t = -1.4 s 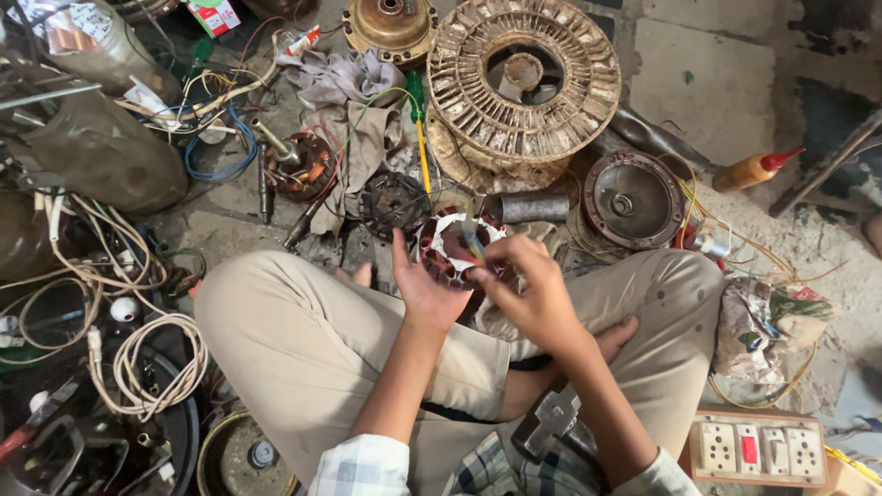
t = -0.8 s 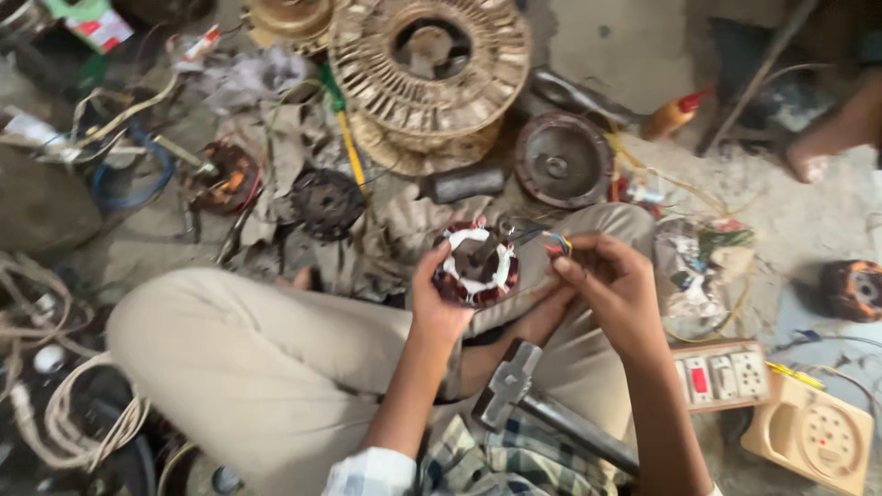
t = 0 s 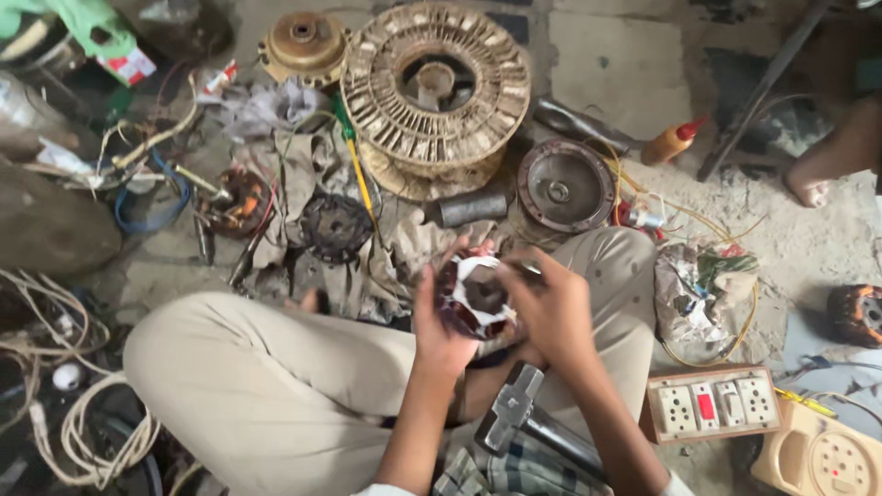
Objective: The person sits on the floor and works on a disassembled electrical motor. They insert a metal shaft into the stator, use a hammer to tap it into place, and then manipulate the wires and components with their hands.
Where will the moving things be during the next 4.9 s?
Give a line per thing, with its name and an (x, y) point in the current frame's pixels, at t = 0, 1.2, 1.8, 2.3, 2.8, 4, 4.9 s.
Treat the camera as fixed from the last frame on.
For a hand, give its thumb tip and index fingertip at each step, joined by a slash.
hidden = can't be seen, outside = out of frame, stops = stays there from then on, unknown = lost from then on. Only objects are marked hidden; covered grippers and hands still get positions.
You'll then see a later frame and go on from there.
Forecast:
copper-wound stator with white insulation and shaft: (478, 293) (605, 333) (555, 314) (447, 263) (442, 265) (452, 258) (452, 258)
short steel pipe: (469, 208) (491, 195) (452, 265) hidden hidden hidden hidden
left hand: (422, 268)/(461, 240) (493, 214)/(475, 187) (464, 276)/(437, 257) (462, 278)/(440, 250) (415, 280)/(409, 249) (376, 327)/(366, 302) (322, 263)/(305, 265)
right hand: (500, 272)/(504, 263) (646, 327)/(644, 322) (593, 290)/(592, 288) (458, 232)/(468, 227) (448, 258)/(454, 233) (566, 318)/(566, 292) (509, 180)/(514, 165)

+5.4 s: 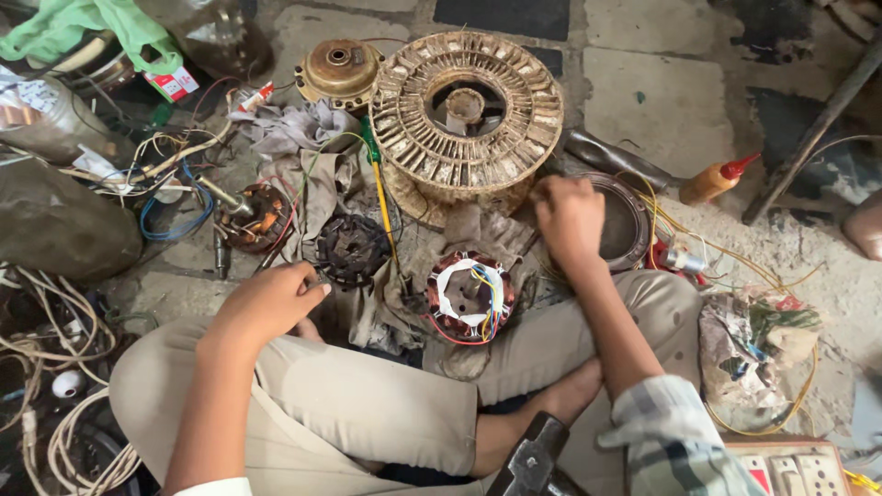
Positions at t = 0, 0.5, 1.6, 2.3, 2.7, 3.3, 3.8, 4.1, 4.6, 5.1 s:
short yellow wire sleeve: hidden (553, 260) (590, 227) (550, 241) (592, 349) (758, 381) (861, 401) (856, 401) (710, 379) (522, 349)
left hand: (323, 290)/(310, 291) (385, 273)/(390, 262) (355, 234)/(357, 238) (321, 244)/(335, 251) (323, 243)/(337, 249) (328, 243)/(342, 249) (332, 244)/(344, 248) (336, 246)/(344, 246) (337, 246)/(347, 244) (331, 245)/(339, 243)
right hand: (536, 206)/(541, 195) (581, 261)/(592, 251) (608, 250)/(607, 246) (561, 262)/(561, 262) (631, 245)/(621, 249) (727, 266)/(721, 265) outside outside (812, 292)/(801, 296) (563, 348)/(559, 346)

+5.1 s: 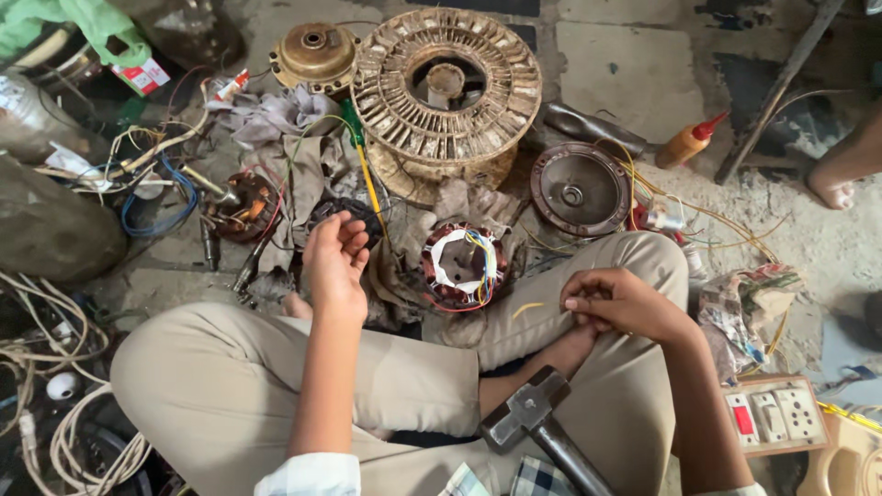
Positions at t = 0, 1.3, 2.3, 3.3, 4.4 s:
copper-wound stator with white insulation and shaft: (463, 265) (474, 262) outside hidden hidden
dirty beige rag: (466, 209) (466, 209) (466, 209) (472, 245) (733, 152)
short yellow wire sleeve: (531, 307) (585, 290) stops
left hand: (334, 221)/(342, 219) (413, 223)/(407, 210) (388, 221)/(381, 211) (419, 263)/(419, 244) (466, 315)/(468, 279)
right hand: (569, 306)/(566, 304) (485, 257)/(493, 234) outside (489, 274)/(468, 244) (725, 200)/(744, 164)

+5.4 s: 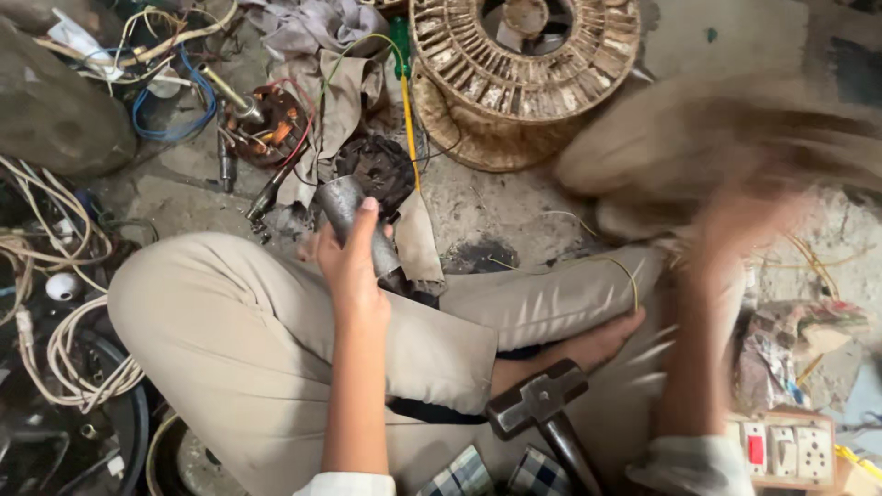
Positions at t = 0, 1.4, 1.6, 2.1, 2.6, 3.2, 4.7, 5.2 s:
short steel pipe: (357, 225) (373, 216) (371, 217) (372, 214) (375, 220) (372, 223) (403, 221) (453, 224)
dirty beige rag: (717, 152) (719, 157) (719, 157) (719, 157) (755, 154) (624, 192) (580, 203) (506, 183)
left hand: (366, 203)/(358, 199) (384, 197)/(378, 200) (381, 196)/(375, 199) (380, 193)/(377, 196) (387, 204)/(384, 208) (379, 203)/(378, 202) (415, 204)/(410, 200) (458, 202)/(458, 199)
right hand: (660, 237)/(671, 233) (515, 245)/(498, 214) (511, 261)/(488, 242) (499, 256)/(478, 235) (645, 178)/(687, 138) (494, 282)/(481, 244) (529, 248)/(546, 217) (498, 269)/(505, 236)

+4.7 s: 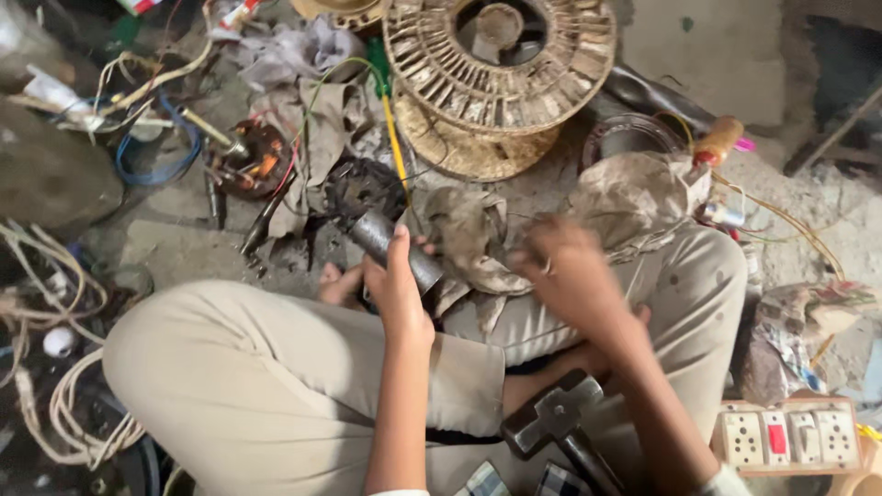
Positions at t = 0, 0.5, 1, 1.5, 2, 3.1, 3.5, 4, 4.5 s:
short steel pipe: (395, 252) (445, 249) (399, 253) (449, 240) (481, 247) stops
dirty beige rag: (565, 220) (493, 204) (470, 212) (496, 202) (494, 205) (482, 212) stops
black burnt stator: (365, 193) (365, 193) (365, 193) (365, 193) (365, 193) (365, 193) (365, 193) (376, 194) (553, 243)
left hand: (405, 234)/(401, 230) (448, 228)/(448, 224) (395, 231)/(400, 225) (467, 240)/(446, 215) (497, 267)/(467, 230) (354, 222)/(350, 203) (326, 191)/(321, 173) (361, 237)/(374, 152) (330, 206)/(362, 123)
right hand: (522, 265)/(536, 233) (494, 287)/(498, 255) (490, 273)/(481, 228) (503, 263)/(490, 225) (517, 269)/(499, 219) (518, 237)/(517, 203) (524, 222)/(525, 176) (523, 224)/(526, 183) (537, 202)/(545, 164)

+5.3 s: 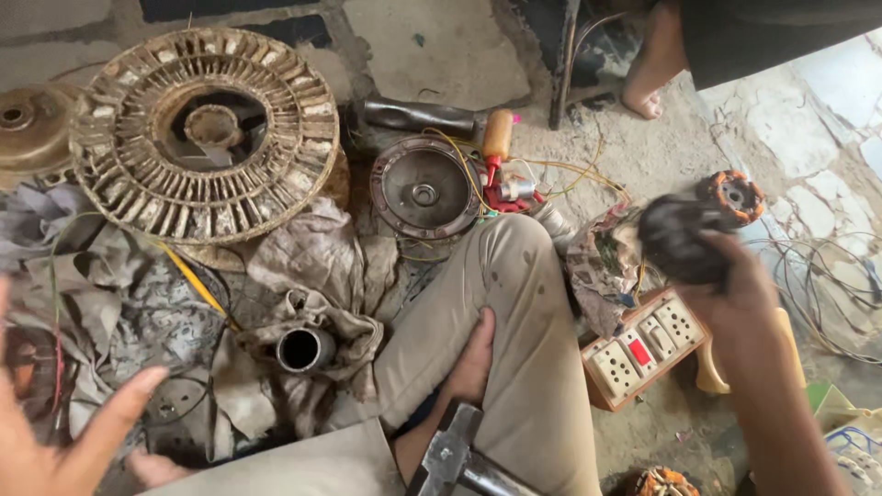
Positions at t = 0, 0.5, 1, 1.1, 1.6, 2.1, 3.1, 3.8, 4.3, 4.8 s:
crumpled printed plastic bag: (606, 265) (606, 265) (716, 158) (740, 135) hidden hidden hidden hidden hidden hidden
left hand: (162, 376)/(25, 299) (135, 379)/(59, 325) (139, 384)/(68, 339) (144, 383)/(83, 341) (125, 396)/(103, 346) (225, 410)/(208, 399) (230, 398)/(214, 389) (217, 370)/(171, 341) (215, 362)/(181, 341) (205, 363)/(174, 345)
right hand: (703, 234)/(694, 219) (666, 239)/(674, 191) unknown

